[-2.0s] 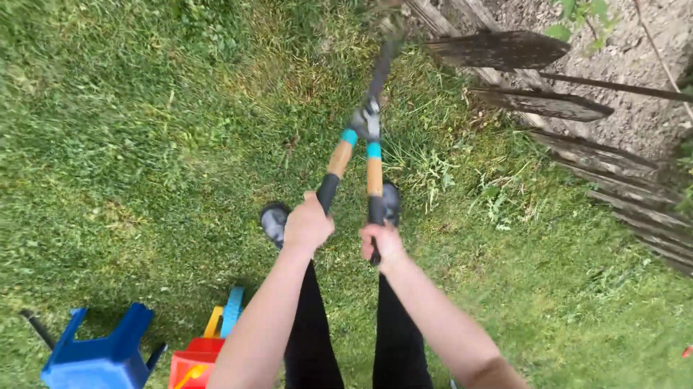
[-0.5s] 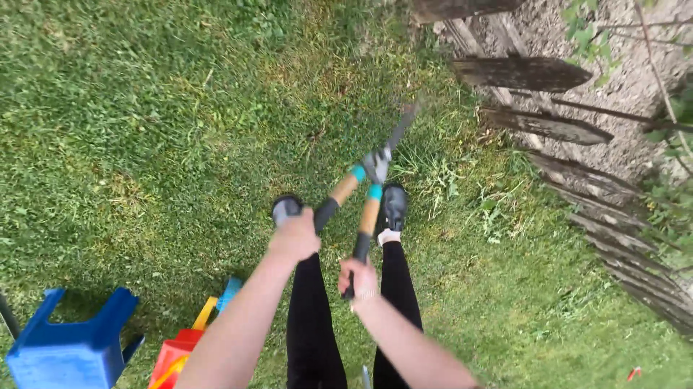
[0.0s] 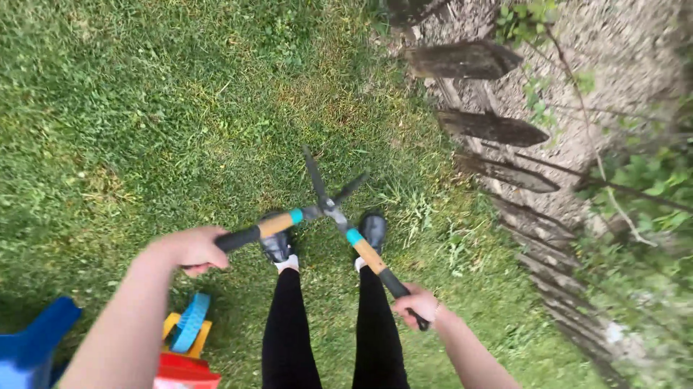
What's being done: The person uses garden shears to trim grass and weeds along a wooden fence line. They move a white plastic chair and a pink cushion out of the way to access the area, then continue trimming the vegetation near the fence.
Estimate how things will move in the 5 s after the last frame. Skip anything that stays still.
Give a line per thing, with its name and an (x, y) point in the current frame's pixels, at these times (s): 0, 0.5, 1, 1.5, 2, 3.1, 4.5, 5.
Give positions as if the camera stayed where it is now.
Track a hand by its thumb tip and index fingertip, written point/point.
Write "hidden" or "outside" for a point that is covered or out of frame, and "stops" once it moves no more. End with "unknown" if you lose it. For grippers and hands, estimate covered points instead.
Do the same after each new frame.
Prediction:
garden shears with wooden handles: (328, 211) (316, 77) (292, 24) (290, 20) (288, 9) (299, 8) (257, 110) (310, 126)
left hand: (219, 267)/(230, 255) (250, 131)/(245, 130) (231, 35)/(233, 52) (234, 48)/(238, 66) (219, 20)/(224, 35) (266, 17)/(276, 22) (318, 228)/(308, 226) (223, 227)/(228, 212)
right hand: (394, 309)/(396, 301) (344, 196)/(349, 191) (273, 136)/(284, 136) (282, 136)/(296, 138) (294, 143)/(305, 149) (316, 140)/(321, 139) (359, 179)/(356, 170) (393, 240)/(395, 229)

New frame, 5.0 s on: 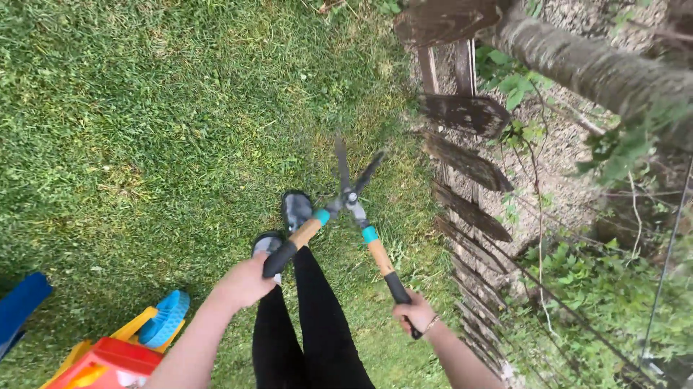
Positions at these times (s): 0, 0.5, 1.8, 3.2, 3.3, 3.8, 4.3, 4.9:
garden shears with wooden handles: (350, 203) (338, 88) (290, 30) outside outside outside outside outside
left hand: (271, 284)/(271, 266) (260, 176)/(252, 163) (184, 110)/(178, 98) (151, 100)/(148, 88) (134, 142)/(132, 128) outside outside outside
right hand: (391, 310)/(392, 297) (358, 210)/(361, 202) (298, 160)/(306, 150) (216, 102)/(226, 91) (223, 140)/(228, 125) (260, 144)/(268, 131) outside outside

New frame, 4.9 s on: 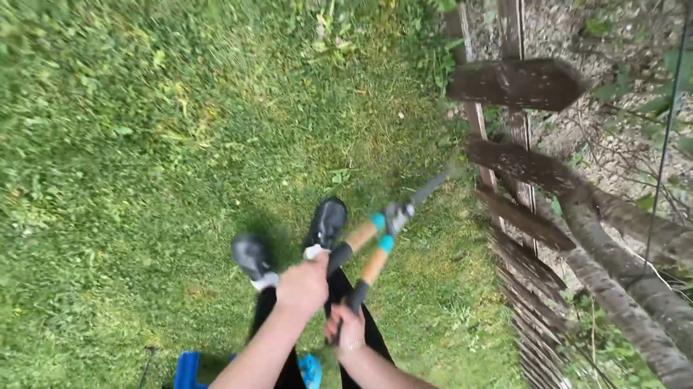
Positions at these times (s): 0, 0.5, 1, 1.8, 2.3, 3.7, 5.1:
garden shears with wooden handles: (395, 217) (354, 144) (365, 122) (365, 105) (378, 89) (322, 173) (325, 24)
left hand: (315, 274)/(317, 263) (241, 215)/(240, 194) (264, 169)/(262, 153) (267, 152)/(263, 137) (279, 121)/(278, 107) (239, 274)/(235, 249) (221, 117)/(215, 101)
right hand: (332, 304)/(343, 309) (351, 270)/(360, 268) (342, 221)/(348, 215) (314, 195)/(323, 191) (324, 177)/(331, 176) (322, 283)/(325, 275) (255, 148)/(264, 149)

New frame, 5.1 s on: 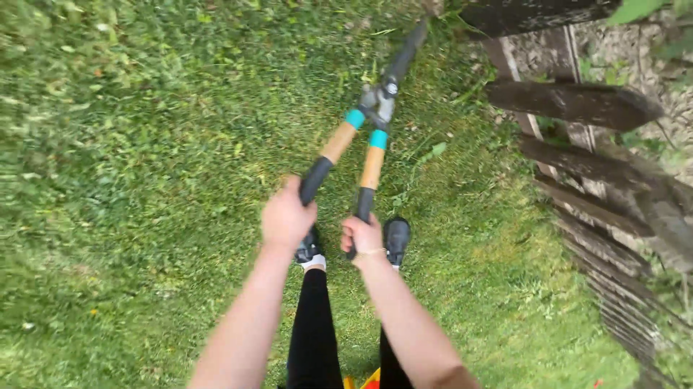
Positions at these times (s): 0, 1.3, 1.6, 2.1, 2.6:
garden shears with wooden handles: (380, 103) (366, 62) (363, 62) (365, 134) (341, 106)
left hand: (313, 207)/(304, 193) (279, 171)/(270, 152) (295, 187)/(283, 168) (306, 257)/(300, 235) (259, 260)/(253, 238)
right hand: (342, 221)/(349, 220) (379, 195)/(384, 185) (349, 200)/(357, 193) (353, 264)/(362, 264) (390, 259)/(399, 248)

